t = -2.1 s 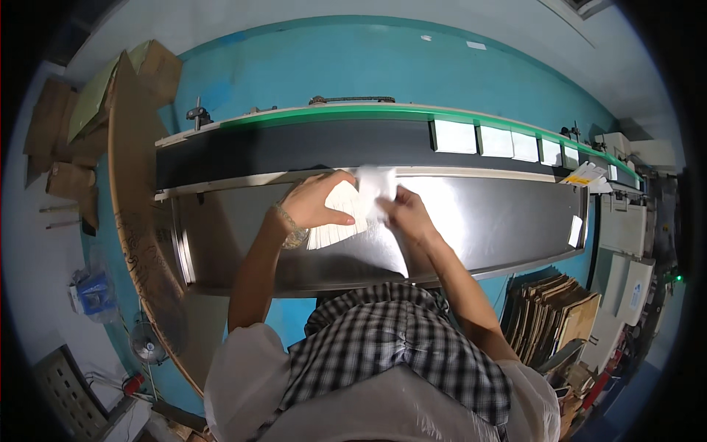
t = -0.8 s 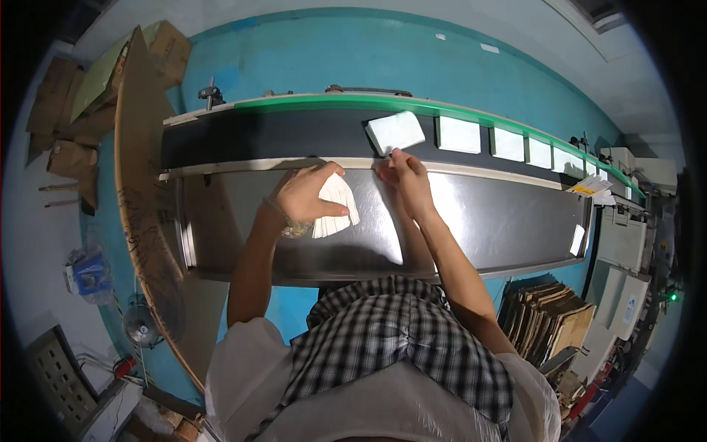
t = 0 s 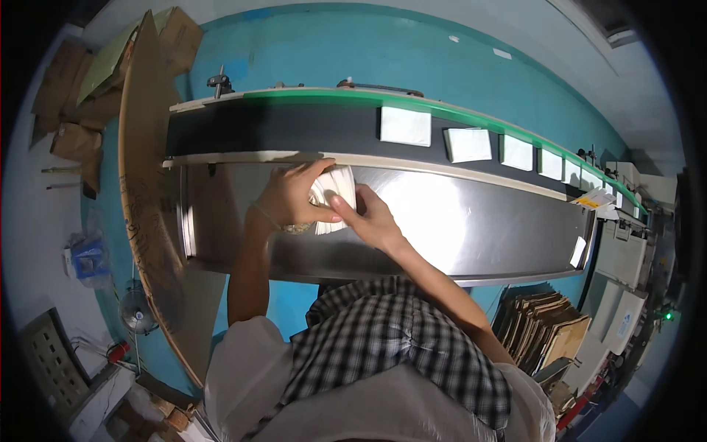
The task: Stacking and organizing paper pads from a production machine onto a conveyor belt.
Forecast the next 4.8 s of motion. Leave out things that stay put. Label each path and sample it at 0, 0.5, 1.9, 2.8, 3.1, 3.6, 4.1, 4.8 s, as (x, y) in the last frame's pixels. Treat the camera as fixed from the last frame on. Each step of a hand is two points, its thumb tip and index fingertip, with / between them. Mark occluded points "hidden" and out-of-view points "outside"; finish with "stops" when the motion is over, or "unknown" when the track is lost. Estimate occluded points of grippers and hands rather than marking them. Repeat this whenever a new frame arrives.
small stack of white paper pads: (331, 201) (316, 204) (304, 222) (333, 190) (332, 171) (368, 122) hidden hidden
white paper pad: (346, 190) (428, 144) (428, 144) (428, 144) (428, 144) hidden hidden hidden
left hand: (335, 215)/(331, 165) (323, 218)/(317, 173) (325, 171)/(328, 159) (335, 193)/(326, 164) (328, 178)/(323, 156) (287, 193)/(282, 185) (122, 287)/(104, 291) (173, 364)/(165, 370)
right hand: (338, 195)/(345, 195) (355, 165)/(353, 171) (316, 198)/(320, 187) (341, 198)/(347, 168) (345, 179)/(348, 153) (384, 129)/(394, 118) (185, 156)/(181, 152) (152, 336)/(150, 339)

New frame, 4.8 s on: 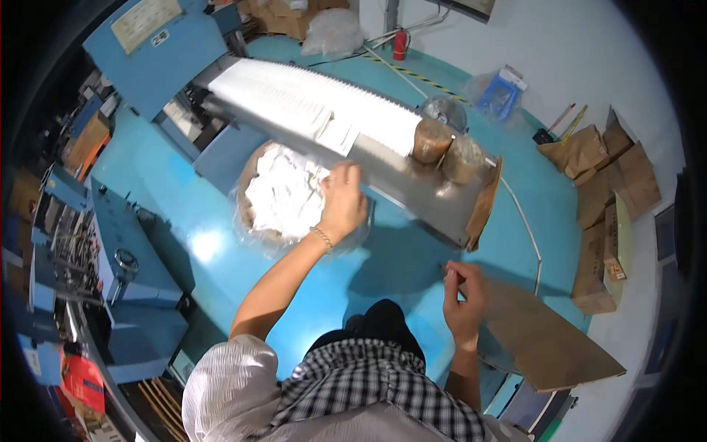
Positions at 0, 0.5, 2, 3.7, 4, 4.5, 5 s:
long row of white paper pads: (348, 105) (348, 105) (340, 121) (381, 129) (374, 125) (379, 123) (448, 88)
mottled tape-wrapped round weight: (464, 159) (461, 159) (306, 131) stops
left hand: (359, 197)/(362, 172) (337, 146)/(340, 140) (286, 84)/(271, 81) (320, 116)/(308, 90) (326, 127)/(332, 84) (337, 120)/(339, 88) (338, 42)/outside
right hand: (450, 272)/(450, 264) (454, 166)/(469, 140) (402, 153)/(411, 158) (448, 182)/(480, 179) (412, 163)/(449, 134) (409, 152)/(439, 132) (486, 176)/(530, 140)

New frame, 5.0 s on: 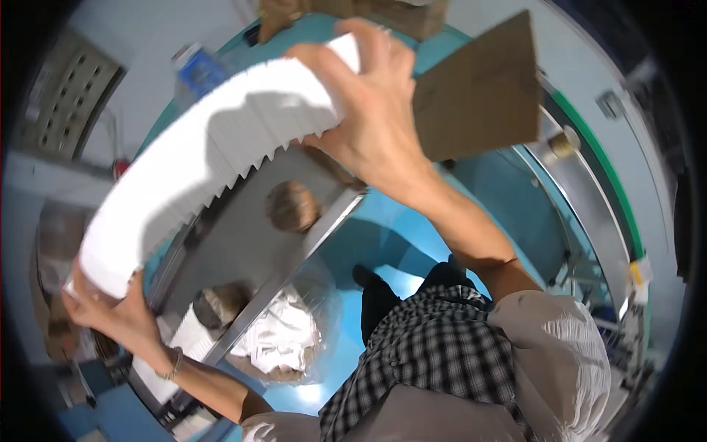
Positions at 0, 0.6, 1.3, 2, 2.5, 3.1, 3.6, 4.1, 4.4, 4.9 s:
long row of white paper pads: (204, 144) (614, 204) (585, 211) (599, 199) (600, 203) (597, 191) (596, 189) stops
white paper pad: hidden hidden hidden hidden hidden (652, 213) (652, 212) (647, 212) (664, 223) (664, 223)
left hand: (129, 259)/(76, 251) (594, 189)/(610, 163) (561, 165)/(553, 143) (598, 180)/(603, 162) (605, 223)/(611, 216) (614, 229)/(617, 220) (613, 229)/(615, 219) (613, 228)/(614, 218) (613, 227)/(614, 215) (612, 222)/(614, 211)
right hand: (318, 130)/(301, 67) (621, 255)/(641, 247) (601, 253)/(599, 266) (608, 214)/(600, 220) (610, 218)/(597, 220) (613, 226)/(606, 231) (615, 228)/(608, 231) (613, 230)/(607, 233) (620, 224)/(614, 228) (618, 224)/(613, 226)

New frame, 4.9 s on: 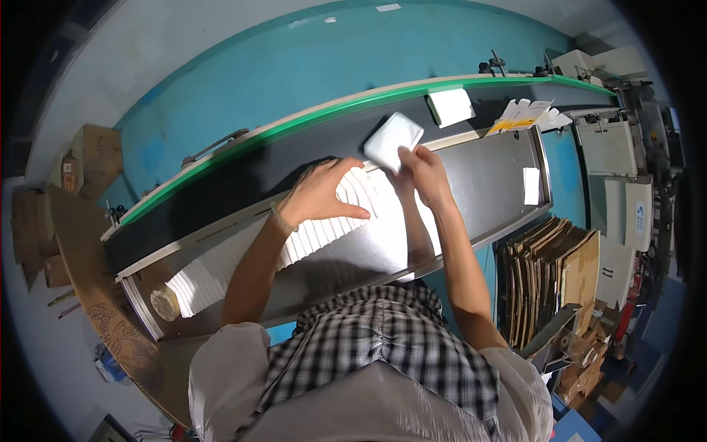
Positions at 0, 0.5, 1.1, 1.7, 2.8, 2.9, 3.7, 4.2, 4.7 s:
long row of white paper pads: (271, 243) (271, 245) (271, 242) (266, 249) (262, 252) (258, 252) (291, 230) (283, 232) (271, 240)
white paper pad: (393, 141) (537, 98) (537, 98) (537, 98) (537, 98) (537, 98) hidden hidden hidden
white paper pad: hidden (373, 194) (507, 100) (507, 100) (507, 100) (507, 100) hidden hidden hidden
white paper pad: hidden hidden (366, 189) (476, 104) (476, 104) (476, 104) hidden hidden hidden
white paper pad: hidden hidden hidden (363, 193) (430, 104) (430, 104) (430, 104) hidden hidden
white paper pad: hidden hidden hidden hidden (349, 204) (357, 186) (616, 198) stops
white paper pad: hidden hidden hidden hidden hidden hidden (345, 128) (392, 113) (392, 113)
white paper pad: hidden hidden hidden hidden hidden hidden hidden (323, 171) (365, 123)
left hand: (365, 216)/(361, 167) (363, 219)/(356, 169) (361, 217)/(353, 166) (356, 222)/(347, 170) (349, 230)/(339, 177) (348, 228)/(337, 179) (308, 224)/(302, 186) (301, 226)/(297, 184) (300, 234)/(295, 187)
right hand: (399, 152)/(395, 160) (374, 188)/(374, 194) (361, 181)/(368, 179) (354, 189)/(358, 186) (359, 192)/(358, 191) (366, 183)/(367, 181) (328, 158)/(328, 169) (319, 182)/(321, 177) (306, 199)/(312, 198)

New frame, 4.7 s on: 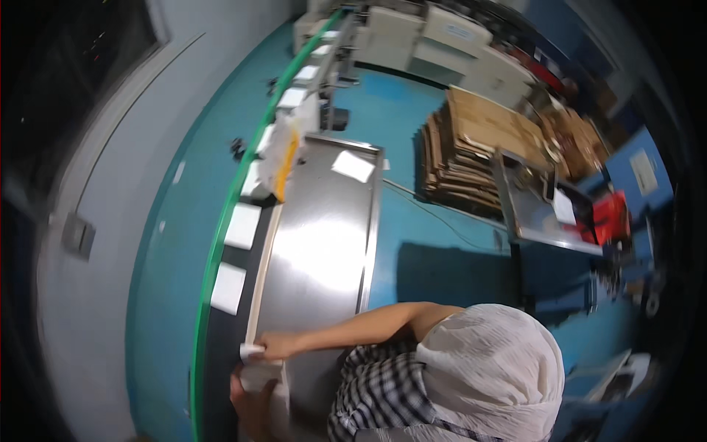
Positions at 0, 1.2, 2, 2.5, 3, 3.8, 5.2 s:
long row of white paper pads: (268, 403) (274, 434) (275, 439) outside outside stops
white paper pad: hidden (231, 422) (197, 393) (197, 393) (197, 393) (197, 393) hidden
white paper pad: hidden hidden hidden (257, 362) (228, 325) (228, 325) hidden
white paper pad: hidden hidden hidden hidden (266, 386) (225, 331) (225, 331)
left hand: (276, 384)/(242, 365) (281, 387)/(249, 378) (281, 395)/(251, 387) (280, 404)/(248, 398) (279, 409)/(249, 398) (280, 411)/(251, 403) (281, 421)/(252, 411)
right hand: (255, 364)/(262, 357) (268, 365)/(273, 361) (246, 352)/(254, 351) (261, 367)/(263, 363) (269, 381)/(271, 374) (241, 375)/(251, 374) (255, 384)/(262, 382)

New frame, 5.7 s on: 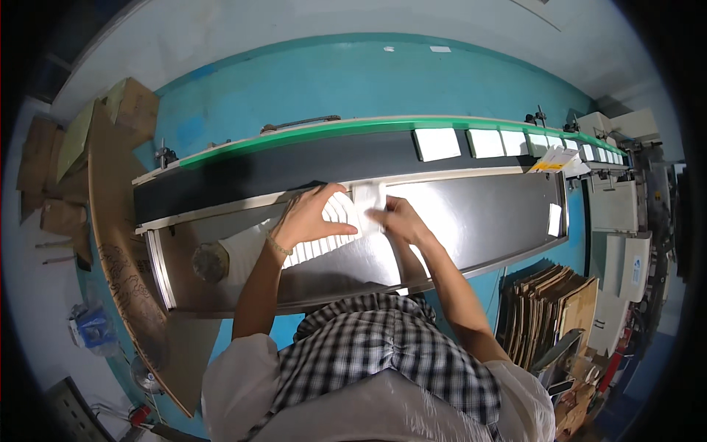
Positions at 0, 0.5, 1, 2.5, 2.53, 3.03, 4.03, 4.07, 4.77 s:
long row of white paper pads: (289, 238) (284, 240) (289, 237) (278, 237) (276, 239) (276, 240) (279, 240) (279, 242) (296, 220)
white paper pad: (369, 206) (412, 144) (412, 144) hidden hidden hidden hidden hidden hidden
white paper pad: hidden (351, 212) (394, 145) hidden hidden hidden hidden hidden hidden
white paper pad: hidden hidden hidden hidden hidden (308, 220) (367, 148) stops
left hand: (353, 232)/(341, 192) (341, 236)/(333, 193) (330, 238)/(326, 190) (323, 243)/(313, 196) (322, 244)/(313, 197) (320, 238)/(309, 200) (287, 232)/(269, 201) (278, 227)/(257, 199) (287, 225)/(259, 202)
right hand: (369, 203)/(370, 203) (352, 208)/(350, 209) (331, 210)/(332, 209) (320, 212)/(328, 208) (320, 214)/(326, 211) (329, 220)/(332, 218) (306, 222)/(320, 212) (300, 233)/(316, 215) (333, 194)/(336, 200)

